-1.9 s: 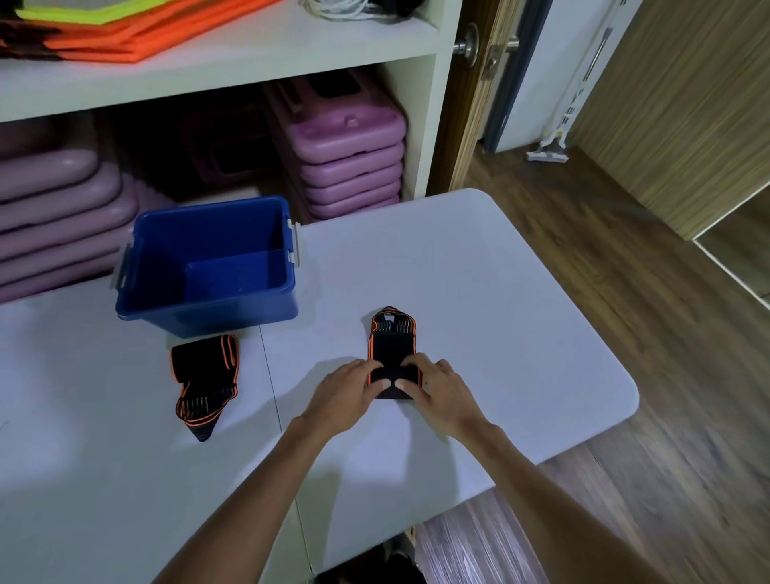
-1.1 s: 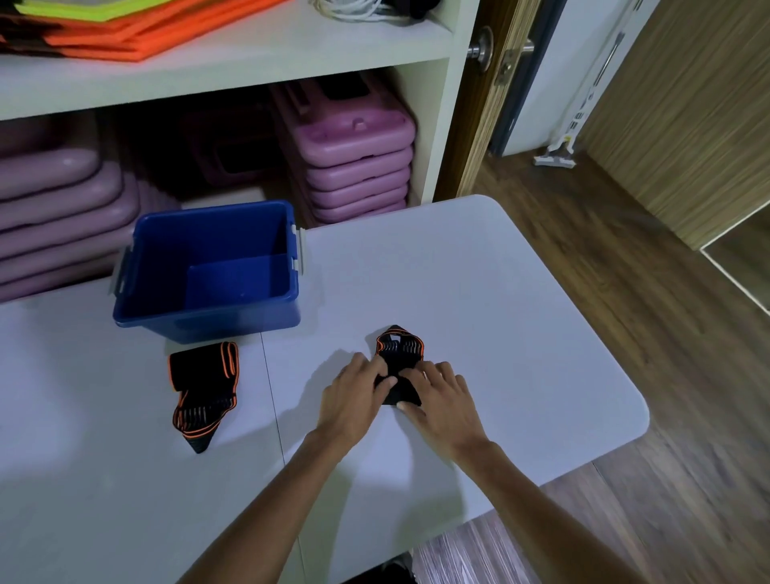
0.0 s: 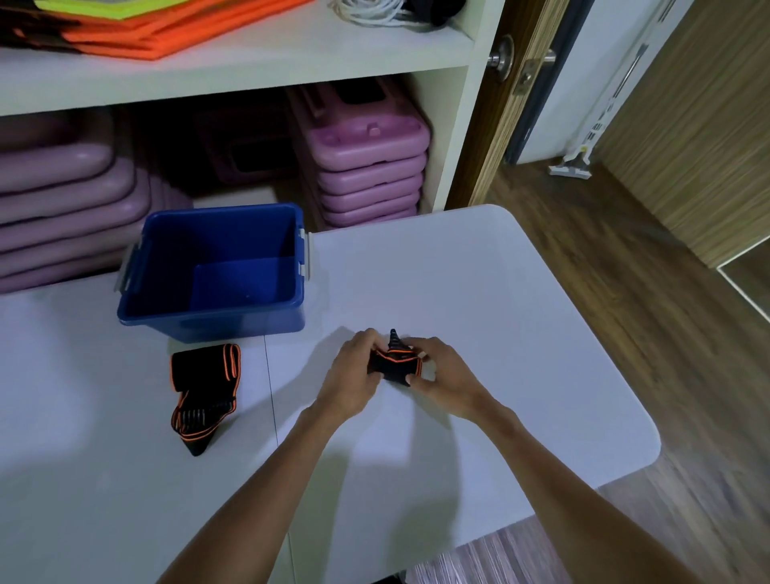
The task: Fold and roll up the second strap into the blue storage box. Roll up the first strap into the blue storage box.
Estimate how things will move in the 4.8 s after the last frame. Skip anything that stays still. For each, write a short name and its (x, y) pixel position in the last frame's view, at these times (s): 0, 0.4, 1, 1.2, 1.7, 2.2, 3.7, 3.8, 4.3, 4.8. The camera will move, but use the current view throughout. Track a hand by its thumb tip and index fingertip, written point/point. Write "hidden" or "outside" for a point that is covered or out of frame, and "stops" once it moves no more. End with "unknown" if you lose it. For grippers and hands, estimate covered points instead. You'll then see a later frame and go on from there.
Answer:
black strap with orange trim: (396, 361) (348, 389) (341, 392) (344, 393) (285, 364) (197, 261) (180, 266) stops
black strap with orange trim: (206, 394) (206, 394) (206, 394) (206, 394) (206, 394) (206, 394) (206, 394) (206, 394) (205, 397) (202, 378)
left hand: (374, 375)/(385, 351) (314, 432)/(330, 417) (331, 402)/(333, 407) (332, 409)/(336, 408) (245, 366)/(258, 359) (134, 289)/(135, 262) (131, 303)/(135, 286) (126, 306)/(126, 288) (177, 470)/(184, 420) (179, 396)/(175, 377)
right hand: (408, 375)/(399, 342) (346, 422)/(346, 396) (349, 381)/(359, 377) (345, 396)/(358, 378) (293, 367)/(302, 354) (201, 253)/(216, 237) (211, 372)/(232, 351) (215, 382)/(238, 349) (216, 375)/(199, 350) (214, 375)/(203, 364)

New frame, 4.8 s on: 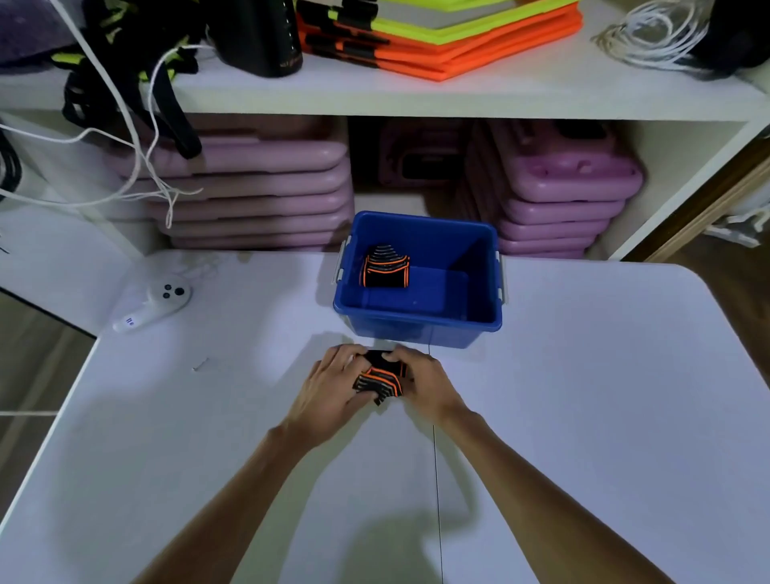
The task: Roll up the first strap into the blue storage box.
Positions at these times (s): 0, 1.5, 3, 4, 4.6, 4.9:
black strap with orange trim: (380, 376) (370, 388) (368, 396) (390, 389) (400, 394) (396, 396)
left hand: (373, 391)/(367, 371) (377, 355)/(367, 379) (341, 390)/(358, 359) (368, 388)/(386, 362) (377, 400)/(394, 367) (375, 404)/(378, 359)
right hand: (394, 377)/(387, 364) (380, 370)/(385, 393) (374, 399)/(376, 400) (381, 389)/(401, 376) (404, 380)/(406, 376) (401, 388)/(410, 377)

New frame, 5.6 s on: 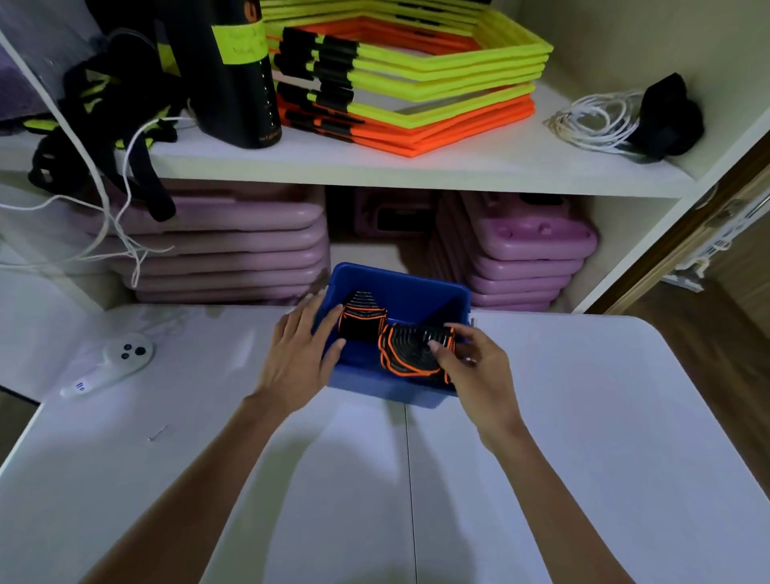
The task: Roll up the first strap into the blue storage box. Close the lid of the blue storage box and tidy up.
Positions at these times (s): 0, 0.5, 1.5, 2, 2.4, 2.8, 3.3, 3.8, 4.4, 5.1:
black strap with orange trim: (414, 352) (401, 330) (404, 326) (413, 332) (413, 332) hidden hidden hidden hidden hidden
left hand: (338, 340)/(333, 308) (338, 359)/(339, 320) (342, 354)/(339, 322) (353, 363)/(342, 340) (383, 325)/(355, 291) outside unknown
right hand: (434, 346)/(442, 328) (418, 324)/(416, 324) (431, 309)/(431, 318) (444, 367)/(438, 346) (449, 337)/(450, 309) outside unknown

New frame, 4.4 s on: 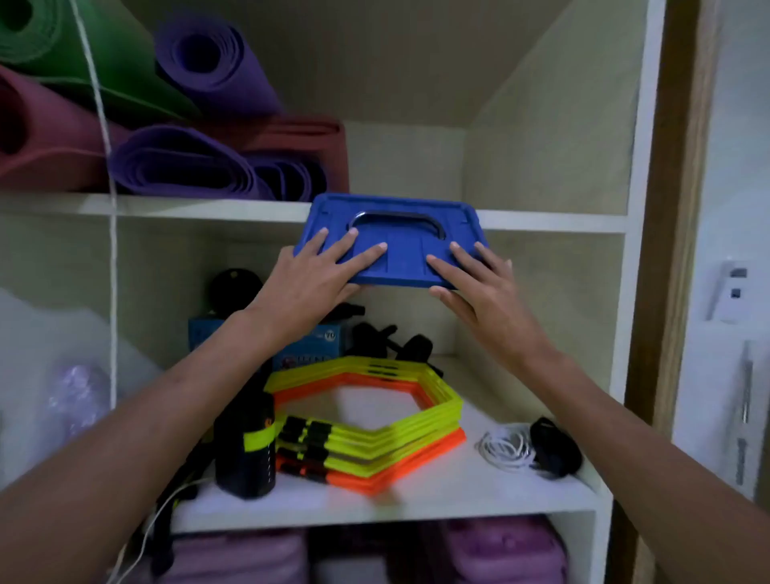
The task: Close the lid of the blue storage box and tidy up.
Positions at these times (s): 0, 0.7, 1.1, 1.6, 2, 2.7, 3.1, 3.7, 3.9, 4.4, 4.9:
blue box lid with handle: (392, 240) outside outside outside outside outside outside outside outside outside outside
left hand: (360, 284)/(379, 236) outside outside outside outside outside outside outside outside outside outside
right hand: (436, 289)/(436, 264) outside outside outside outside outside outside outside outside outside outside

